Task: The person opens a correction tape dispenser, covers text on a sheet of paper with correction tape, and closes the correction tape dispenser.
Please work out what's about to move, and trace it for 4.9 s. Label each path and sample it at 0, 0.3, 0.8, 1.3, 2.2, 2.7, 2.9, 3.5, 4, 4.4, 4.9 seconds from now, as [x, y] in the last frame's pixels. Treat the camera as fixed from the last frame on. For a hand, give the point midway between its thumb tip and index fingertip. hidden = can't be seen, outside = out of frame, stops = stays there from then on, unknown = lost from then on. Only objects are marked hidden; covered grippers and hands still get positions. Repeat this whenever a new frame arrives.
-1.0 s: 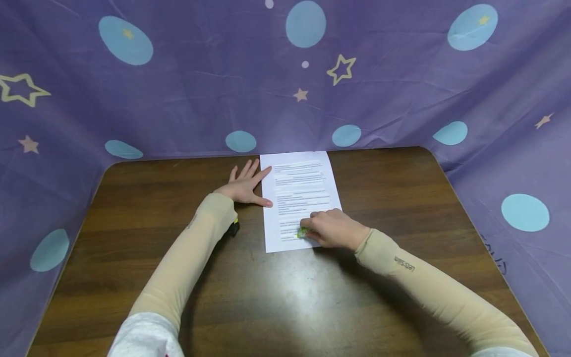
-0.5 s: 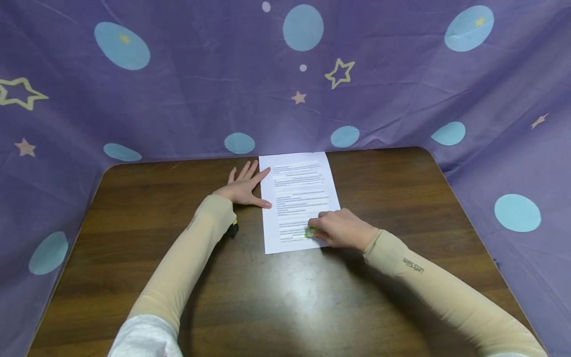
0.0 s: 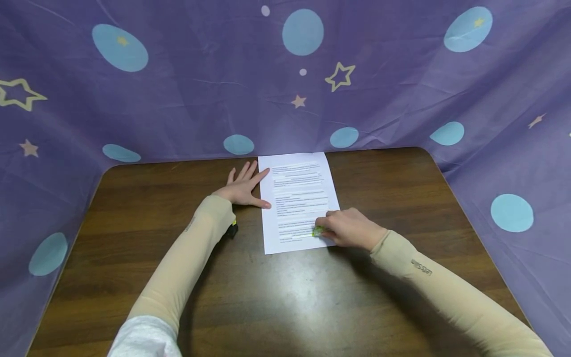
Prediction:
green and clear correction tape dispenser: [319, 232] [323, 232] [331, 231] [338, 229] [325, 234] [293, 237] [286, 238] [283, 240] [285, 239] [292, 238] [302, 238]
right hand: [317, 234] [321, 233] [329, 233] [336, 231] [321, 236] [291, 241] [284, 241] [282, 242] [286, 242] [292, 240] [302, 239]

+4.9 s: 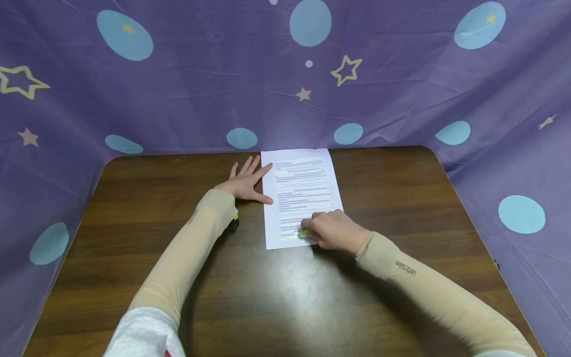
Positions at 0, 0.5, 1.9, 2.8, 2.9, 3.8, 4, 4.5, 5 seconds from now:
green and clear correction tape dispenser: [304, 234] [315, 233] [337, 216] [317, 221] [317, 220] [318, 219] [319, 221] [319, 219] [343, 203]
left hand: [266, 182] [267, 182] [254, 187] [304, 231] [303, 230] [295, 229] [296, 228] [296, 225] [292, 226]
right hand: [304, 236] [314, 235] [328, 218] [308, 225] [307, 224] [309, 222] [311, 223] [311, 221] [335, 205]

